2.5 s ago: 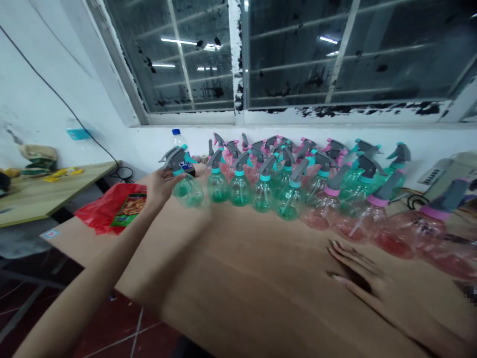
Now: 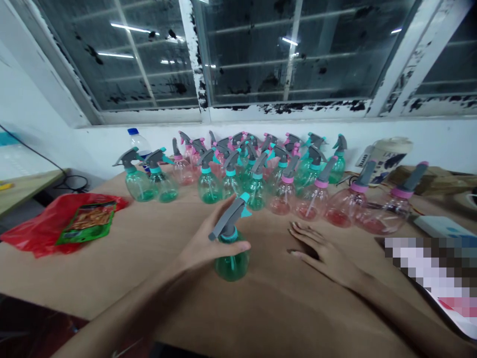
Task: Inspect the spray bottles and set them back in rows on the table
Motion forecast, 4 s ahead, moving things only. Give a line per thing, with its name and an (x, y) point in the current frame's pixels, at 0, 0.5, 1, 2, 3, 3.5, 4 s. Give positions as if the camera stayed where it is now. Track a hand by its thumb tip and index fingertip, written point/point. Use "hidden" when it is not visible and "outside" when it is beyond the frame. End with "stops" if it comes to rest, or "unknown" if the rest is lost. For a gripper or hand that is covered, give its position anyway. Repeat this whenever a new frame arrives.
green spray bottle with grey head: (232, 249) (238, 250) (244, 244) stops
left hand: (247, 244)/(240, 197) (257, 228)/(259, 221) (257, 227)/(258, 218) (260, 223)/(264, 210) unknown
right hand: (296, 254)/(290, 230) (296, 254)/(289, 230) (297, 253)/(293, 224) (297, 252)/(299, 218) (300, 249)/(291, 225) (299, 250)/(289, 232) (299, 248)/(294, 223)

